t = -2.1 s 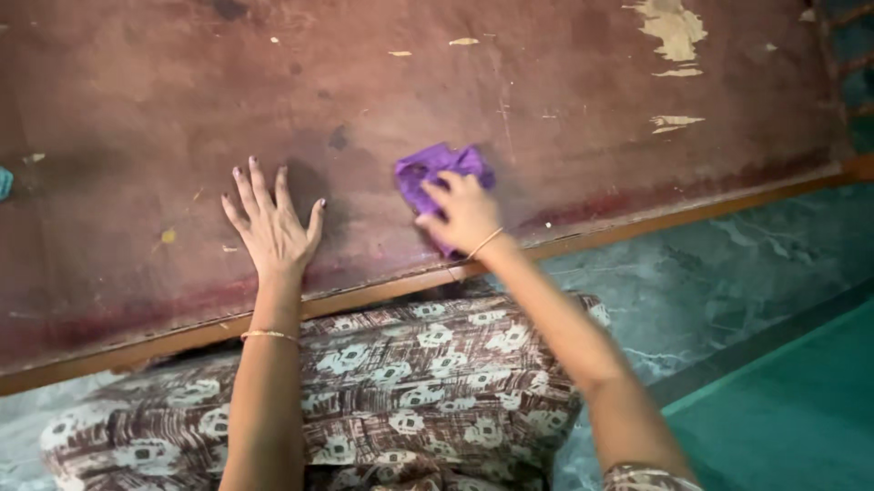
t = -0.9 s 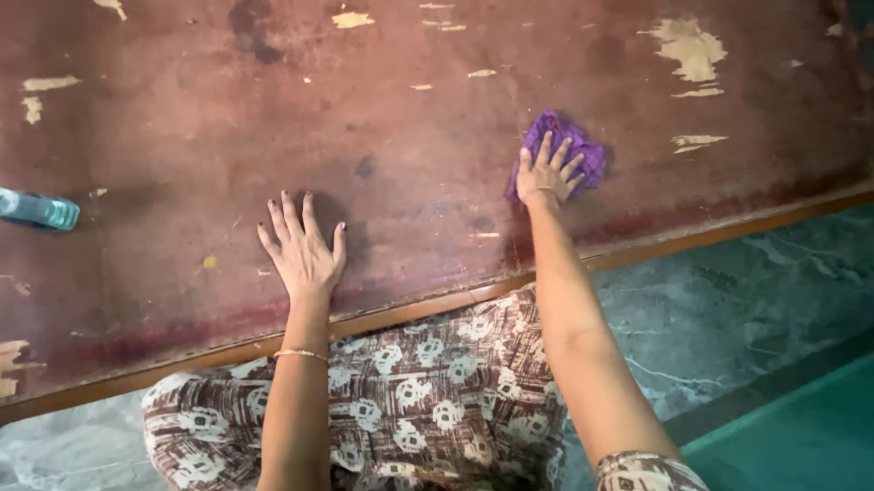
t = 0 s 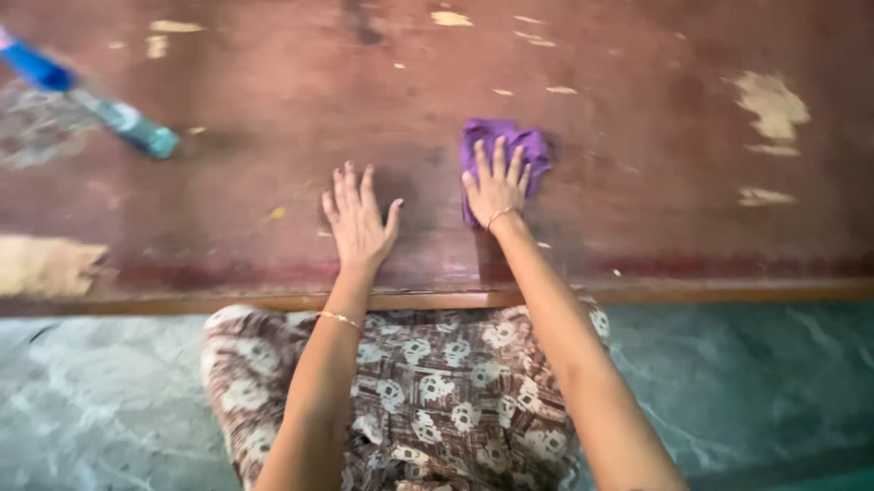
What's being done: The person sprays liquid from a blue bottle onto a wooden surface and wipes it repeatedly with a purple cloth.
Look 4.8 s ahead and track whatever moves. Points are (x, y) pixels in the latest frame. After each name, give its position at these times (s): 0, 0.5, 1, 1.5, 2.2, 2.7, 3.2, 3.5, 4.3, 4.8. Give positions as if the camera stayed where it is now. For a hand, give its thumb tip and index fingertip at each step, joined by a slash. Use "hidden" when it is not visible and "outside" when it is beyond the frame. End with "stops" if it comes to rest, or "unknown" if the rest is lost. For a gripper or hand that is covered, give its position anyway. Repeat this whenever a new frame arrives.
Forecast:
purple cloth: (503, 158) (440, 184) (443, 166) (500, 183) (540, 175) (412, 181) (595, 150) (434, 113) (394, 61) (595, 72)
blue spray bottle: (89, 100) (89, 100) (354, 236) (448, 305) (438, 279) (304, 110) (294, 91) stops
left hand: (398, 202)/(366, 166) (165, 78)/(42, 68) (390, 202)/(379, 171) (483, 273)/(457, 257) (462, 238)/(448, 221) (328, 69)/(300, 74) (341, 100)/(271, 77) (408, 162)/(392, 131) (421, 154)/(397, 100) (430, 159)/(406, 109)
right hand: (465, 176)/(480, 142) (418, 210)/(413, 178) (431, 183)/(428, 160) (543, 176)/(502, 167) (578, 174)/(562, 156) (395, 227)/(382, 196) (560, 135)/(581, 121) (413, 151)/(403, 124) (383, 107)/(371, 73) (552, 69)/(579, 46)

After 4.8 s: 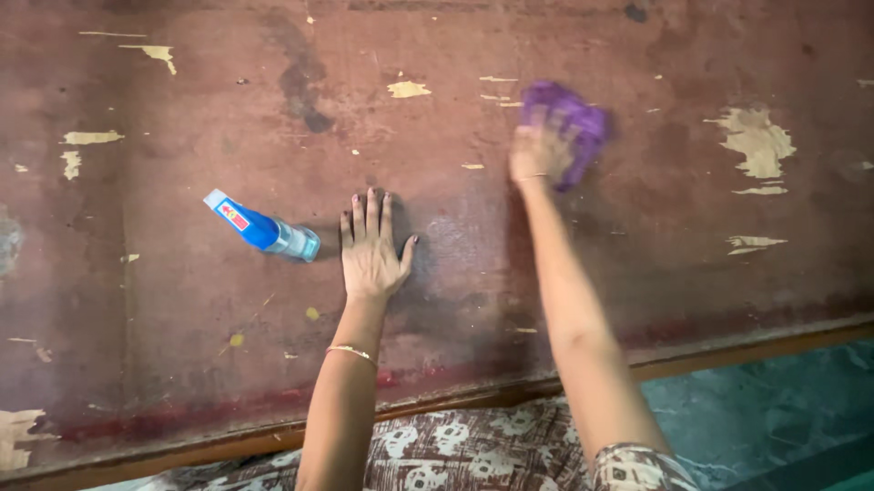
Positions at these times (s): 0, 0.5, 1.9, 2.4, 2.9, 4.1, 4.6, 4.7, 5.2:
purple cloth: (563, 130) (468, 95) (505, 22) outside (574, 27) outside outside outside (638, 17)
left hand: (414, 239)/(384, 194) (413, 243)/(384, 198) (381, 97)/(329, 64) (392, 101)/(334, 66) (389, 98)/(342, 61) (411, 75)/(362, 38) (393, 68)/(343, 25) (388, 67)/(339, 25) (384, 74)/(337, 36)
right hand: (521, 131)/(543, 107) (439, 115)/(450, 83) (475, 39)/(477, 37) (299, 17)/outside (539, 20)/(558, 0) outside outside (441, 22)/outside (599, 5)/outside

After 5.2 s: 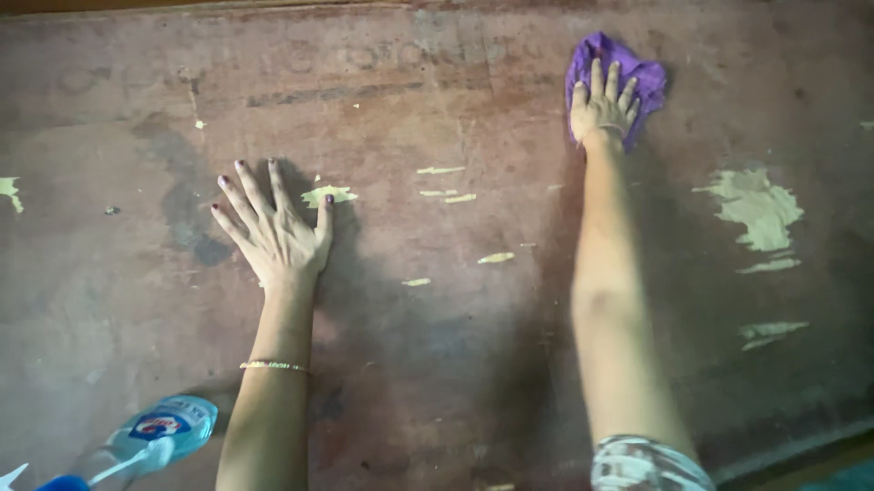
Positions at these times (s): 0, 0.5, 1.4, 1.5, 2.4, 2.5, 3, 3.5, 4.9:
purple cloth: (613, 86) (453, 270) (537, 209) (516, 251) (524, 343) (568, 286) (564, 365) (577, 308) (450, 441)
left hand: (328, 198)/(268, 163) (324, 203)/(261, 165) (438, 308)/(396, 266) (434, 305)/(393, 263) (432, 310)/(388, 267) (434, 312)/(391, 270) (430, 307)/(385, 264) (470, 402)/(412, 355) (385, 459)/(356, 426)
right hand: (567, 79)/(586, 53) (441, 319)/(422, 283) (504, 232)/(512, 194) (487, 285)/(489, 244) (510, 388)/(502, 339) (546, 330)/(547, 285) (541, 411)/(539, 357) (550, 340)/(554, 296) (414, 476)/(414, 462)

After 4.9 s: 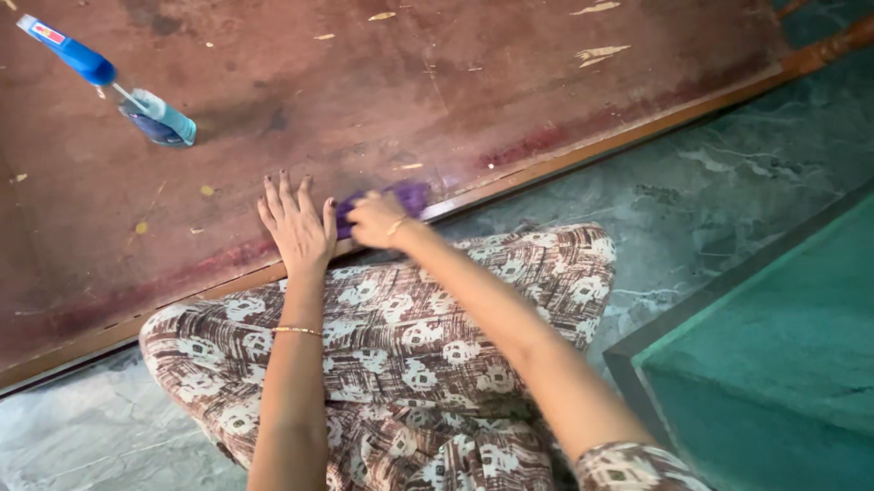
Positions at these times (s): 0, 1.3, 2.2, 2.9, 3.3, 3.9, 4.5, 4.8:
purple cloth: (386, 207) (522, 129) (538, 161) (595, 154) (543, 178) (461, 176) (432, 155) (557, 106)
left hand: (331, 200)/(306, 178) (314, 195)/(283, 175) (417, 212)/(381, 175) (438, 207)/(399, 165) (437, 215)/(398, 167) (435, 221)/(399, 168) (435, 217)/(394, 167) (436, 209)/(394, 166)
right hand: (358, 230)/(359, 226) (497, 144)/(494, 115) (520, 174)/(515, 171) (562, 164)/(563, 163) (527, 182)/(528, 181) (456, 201)/(446, 184) (434, 186)/(424, 152) (526, 123)/(547, 95)

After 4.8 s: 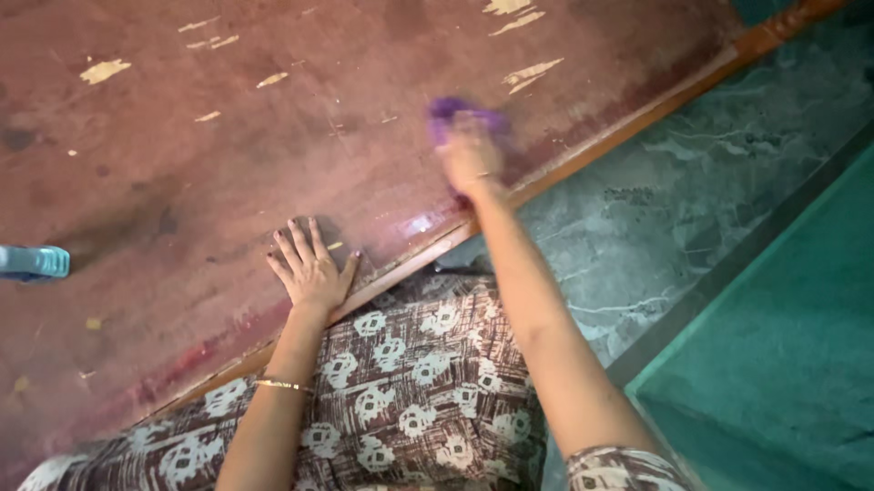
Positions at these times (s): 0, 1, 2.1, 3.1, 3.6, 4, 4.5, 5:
purple cloth: (467, 125) (503, 102) (345, 112) (206, 268) (525, 85) (323, 70) (483, 29) (234, 45)
left hand: (360, 255)/(306, 218) (334, 160)/(284, 137) (330, 173)/(278, 145) (235, 130)/(200, 104) (262, 124)/(228, 100) (278, 129)/(227, 92) stops
right hand: (439, 148)/(455, 116) (473, 129)/(480, 103) (347, 154)/(336, 133) (249, 297)/(235, 279) (495, 89)/(516, 74) (305, 113)/(299, 81) (450, 40)/(470, 17) (228, 80)/(209, 48)

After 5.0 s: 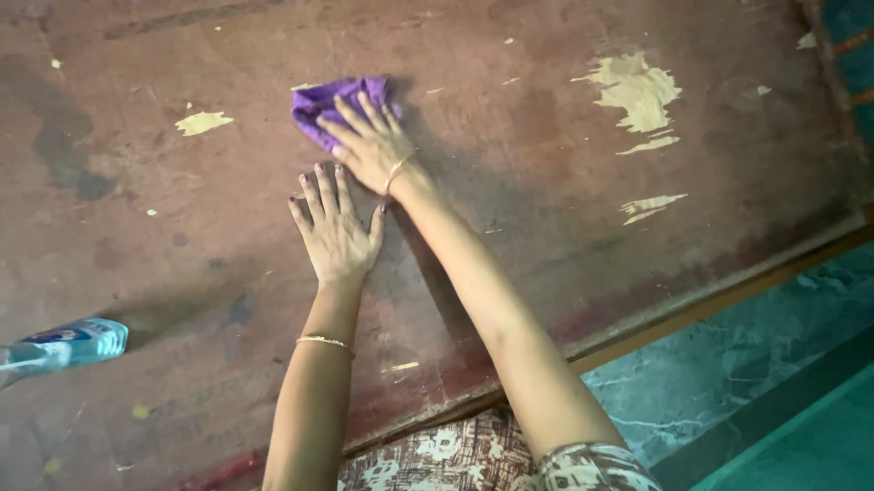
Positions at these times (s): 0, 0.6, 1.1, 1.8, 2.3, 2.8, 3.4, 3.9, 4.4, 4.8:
purple cloth: (344, 112) (465, 85) (507, 39) (499, 165) (456, 74) (459, 17) (382, 15) (343, 110) (344, 108) (216, 23)
left hand: (381, 206)/(333, 166) (380, 208)/(335, 167) (379, 208)/(333, 165) (374, 206)/(324, 164) (377, 203)/(331, 162) (384, 202)/(332, 161) (382, 203)/(331, 161) (373, 200)/(325, 159) (263, 134)/(210, 102) (239, 120)/(169, 81)
right hand: (331, 145)/(319, 112) (431, 115)/(437, 98) (472, 50)/(486, 23) (469, 200)/(492, 159) (414, 88)/(436, 58) (408, 33)/(420, 2) (364, 59)/(365, 17) (336, 153)/(324, 113) (334, 149)/(322, 110) (208, 70)/(188, 27)

